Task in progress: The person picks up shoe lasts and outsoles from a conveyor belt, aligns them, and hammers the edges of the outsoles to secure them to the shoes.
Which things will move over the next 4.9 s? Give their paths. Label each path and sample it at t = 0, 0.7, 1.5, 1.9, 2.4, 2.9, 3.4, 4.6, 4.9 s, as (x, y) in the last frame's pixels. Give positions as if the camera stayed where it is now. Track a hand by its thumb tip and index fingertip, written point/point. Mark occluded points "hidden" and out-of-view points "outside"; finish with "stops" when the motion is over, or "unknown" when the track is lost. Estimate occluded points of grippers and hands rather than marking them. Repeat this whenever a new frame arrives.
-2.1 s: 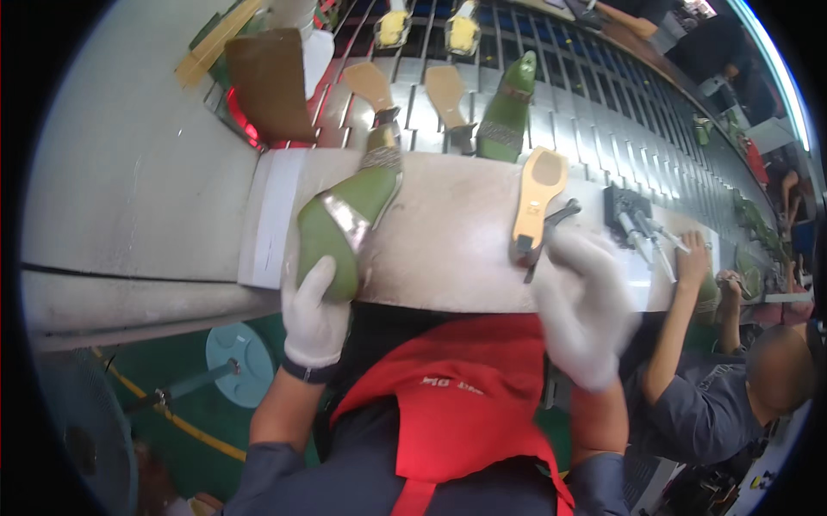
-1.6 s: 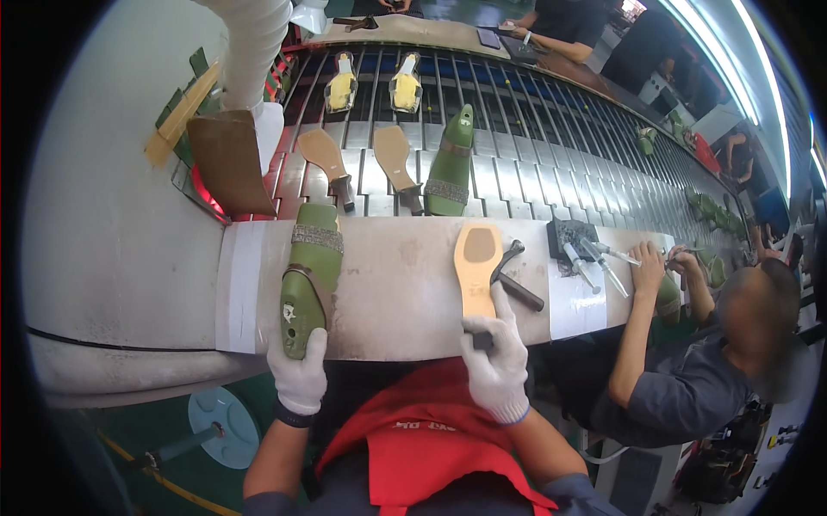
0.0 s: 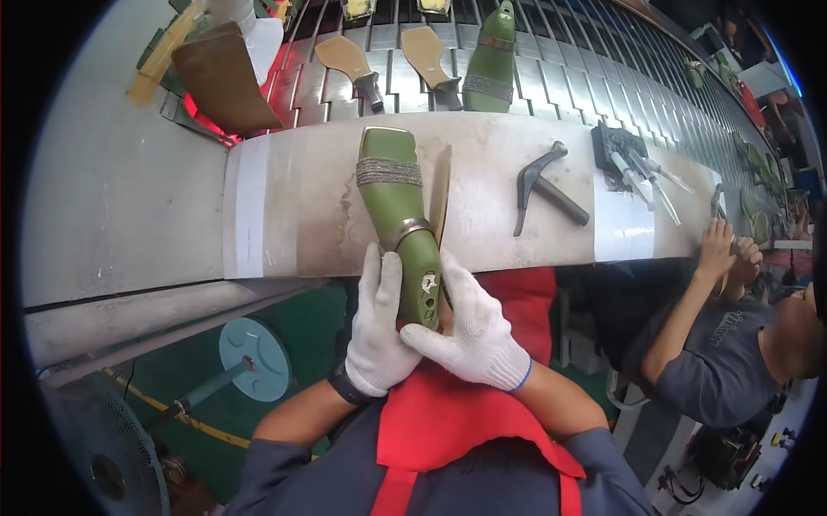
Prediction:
green shoe last with silver and glitter straps: (401, 219) (386, 236) (418, 181) (418, 181) (409, 183) (401, 182) (394, 184) (411, 204) (405, 208)
tan heeled outsole: (441, 206) (400, 198) (456, 133) (455, 133) (449, 133) (442, 133) (435, 132) (442, 142) (437, 142)
green last with soled silver sandal: (491, 62) (491, 62) (491, 62) (491, 62) (491, 62) (491, 62) (491, 62) (491, 62) (522, 43)
left hand: (431, 310)/(391, 249) (395, 319)/(374, 254) (354, 198)/(349, 174) (362, 202)/(352, 179) (357, 208)/(350, 182) (355, 206)/(348, 179) (352, 209)/(343, 185) (529, 61)/(482, 37) (536, 13)/(525, 20)
right hand: (410, 325)/(441, 243) (399, 313)/(433, 225) (451, 224)/(434, 179) (451, 227)/(435, 178) (445, 220)/(430, 180) (438, 217)/(426, 179) (434, 223)/(420, 189) (445, 243)/(429, 206) (437, 246)/(422, 206)

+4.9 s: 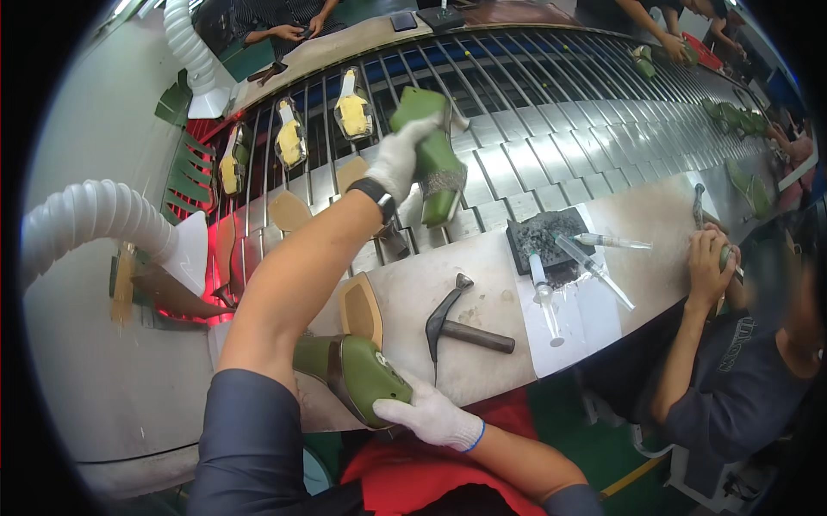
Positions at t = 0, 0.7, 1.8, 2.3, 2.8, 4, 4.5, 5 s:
green shoe last with silver and glitter straps: (349, 372) (344, 372) (335, 354) (517, 418) hidden hidden hidden hidden
tan heeled outsole: (360, 311) (357, 311) (357, 304) (677, 364) hidden hidden hidden hidden
green last with soled silver sandal: (432, 155) (380, 143) (443, 165) stops
left hand: (428, 118)/(430, 123) (351, 90)/(422, 100) (264, 221)/(267, 199) (331, 375)/(308, 353) (340, 372)/(317, 350) (351, 377)/(328, 352) (347, 386)/(324, 360) (323, 388)/(299, 363)
right hand: (375, 403)/(370, 360) (372, 405)/(365, 360) (363, 382)/(356, 345) outside/(528, 421) unknown

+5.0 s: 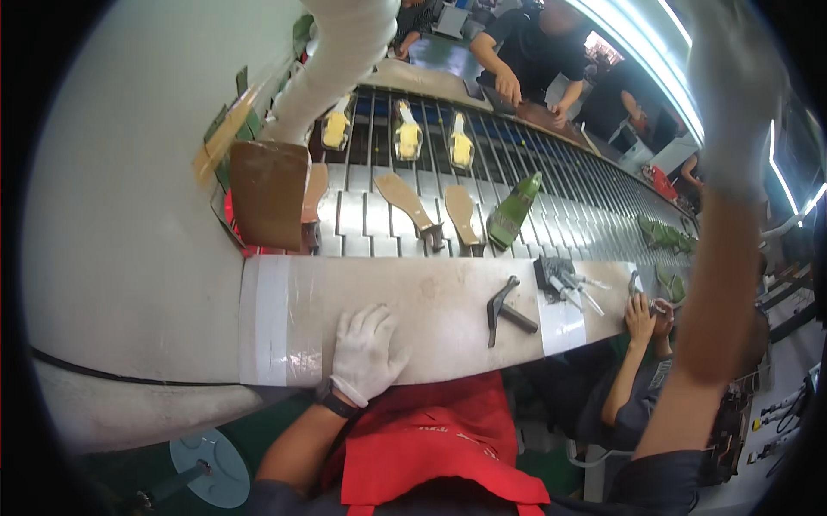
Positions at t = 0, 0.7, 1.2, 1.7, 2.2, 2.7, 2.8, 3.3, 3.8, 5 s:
green shoe last with silver and glitter straps: (407, 134) (407, 134) (407, 134) (406, 122) (343, 301) (380, 339) (391, 345) (394, 340) (393, 339) (463, 302)
tan heeled outsole: (407, 205) (407, 205) (407, 205) (418, 202) (438, 277) (441, 305) (441, 305) (428, 294) (430, 308) (457, 357)
left hand: (404, 346)/(393, 317) (453, 189)/(439, 169) (471, 144)/(446, 124) (407, 131)/(389, 115) (323, 358)/(327, 307) (358, 390)/(376, 376) (394, 405)/(412, 392) (408, 401)/(414, 389) (401, 397)/(417, 385) (464, 307)/(476, 266)

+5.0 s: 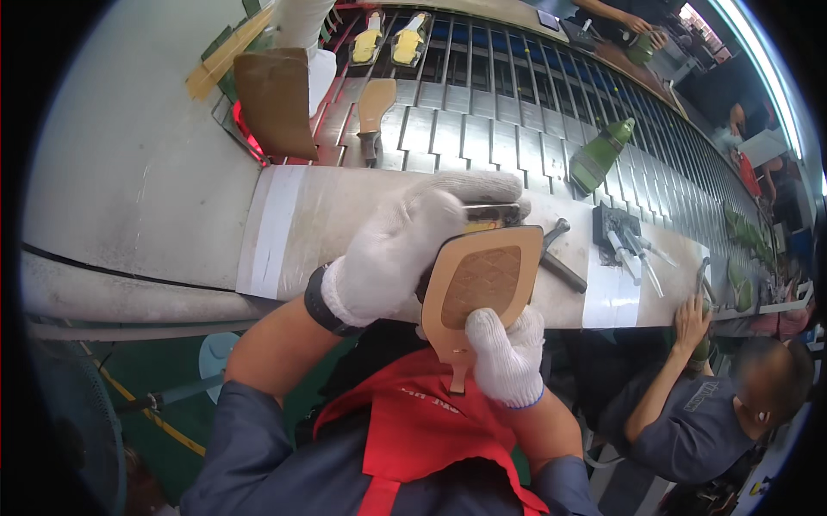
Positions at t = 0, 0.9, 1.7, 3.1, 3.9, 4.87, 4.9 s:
green shoe last with silver and glitter straps: (481, 217) (470, 228) (454, 260) (405, 283) (389, 266) (410, 290) (408, 288)
tan heeled outsole: (476, 290) (472, 296) (500, 265) (416, 325) (345, 295) (433, 302) (430, 300)
left hand: (475, 220)/(506, 177) (490, 271)/(509, 196) (481, 143)/(533, 170) (400, 280)/(423, 236) (344, 242)/(340, 213) (421, 176)/(449, 202) (429, 182)/(456, 208)
right hand: (467, 311)/(448, 286) (461, 309)/(438, 306) (504, 275)/(474, 263) (418, 341)/(422, 341) (377, 323)/(395, 338) (447, 279)/(464, 235) (445, 267)/(459, 215)

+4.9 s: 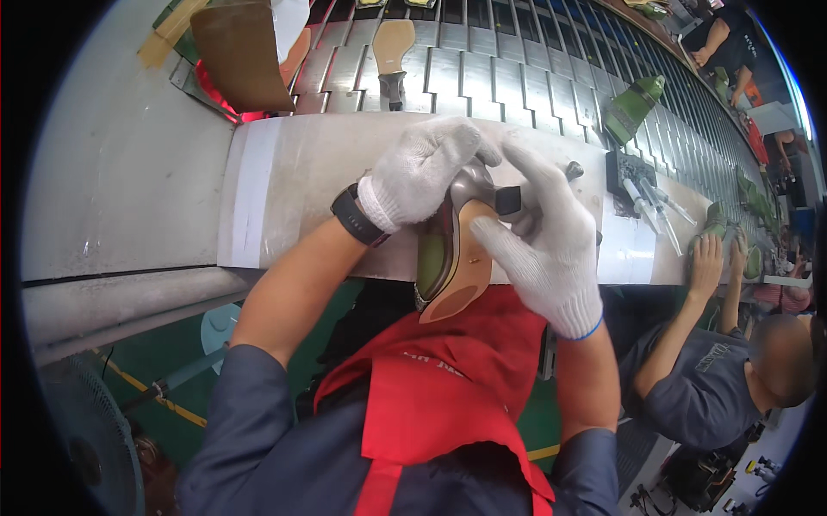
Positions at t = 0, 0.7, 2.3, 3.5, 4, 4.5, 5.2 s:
green shoe last with silver and glitter straps: (442, 245) (420, 226) (446, 232) (418, 223) (397, 218) (417, 212) (420, 214)
tan heeled outsole: (470, 258) (442, 245) (474, 246) (448, 238) (405, 246) (413, 253) (424, 245)
left hand: (469, 128)/(491, 156) (420, 106)/(480, 160) (502, 119)/(505, 130) (421, 167)/(422, 114) (388, 269)/(377, 208) (400, 303)/(396, 201) (399, 243)/(400, 179)
right hand: (487, 221)/(501, 165) (470, 236)/(464, 176) (481, 163)/(503, 160) (439, 203)/(448, 171) (419, 245)/(414, 185) (441, 253)/(428, 213) (451, 236)/(449, 209)

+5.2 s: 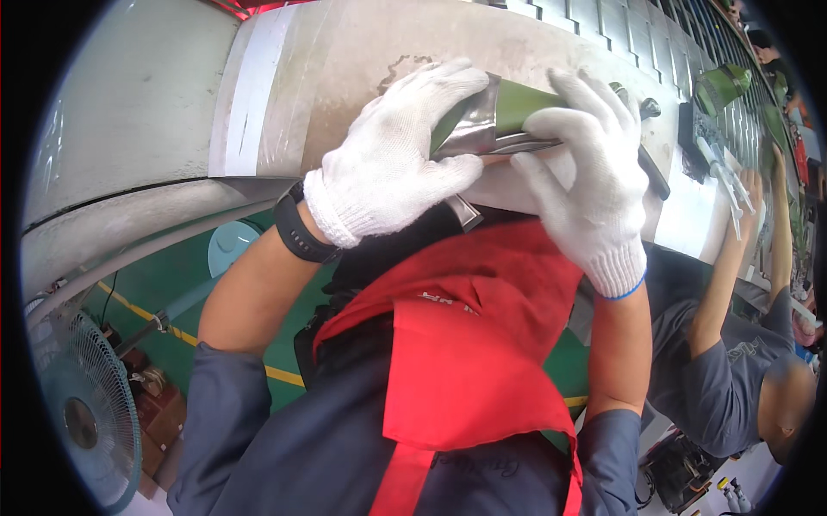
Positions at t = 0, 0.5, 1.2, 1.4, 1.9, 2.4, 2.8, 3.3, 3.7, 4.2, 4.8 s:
green shoe last with silver and glitter straps: (498, 119) (517, 118) (552, 124) (555, 122) (549, 118) (550, 131) (552, 131) (516, 117) (521, 123) (526, 117) (551, 131)
tan heeled outsole: (498, 159) (528, 154) (570, 147) (595, 132) (607, 105) (557, 153) (570, 144) (514, 156) (514, 158) (525, 154) (558, 151)
dark cobbler's hammer: (650, 161) (628, 147) (682, 187) (684, 162) (672, 170) (663, 187) (614, 215) (580, 239) (527, 237) (510, 241) (666, 179)
left hand: (463, 152)/(474, 73) (488, 156)/(505, 79) (523, 176)/(589, 105) (513, 203)/(589, 144) (509, 211)/(583, 134) (515, 184)/(581, 90) (524, 184)/(584, 91) (478, 115)/(509, 74) (485, 118)/(513, 78) (486, 111)/(512, 74) (541, 154)/(567, 86)
right hand: (533, 153)/(541, 116) (632, 157)/(637, 122) (660, 156)/(650, 131) (676, 140)/(652, 118) (630, 145)/(620, 118) (620, 165)/(615, 128) (574, 194)/(599, 163) (528, 206)/(561, 166) (491, 215)/(511, 176) (473, 209)/(489, 170) (622, 141)/(626, 120)

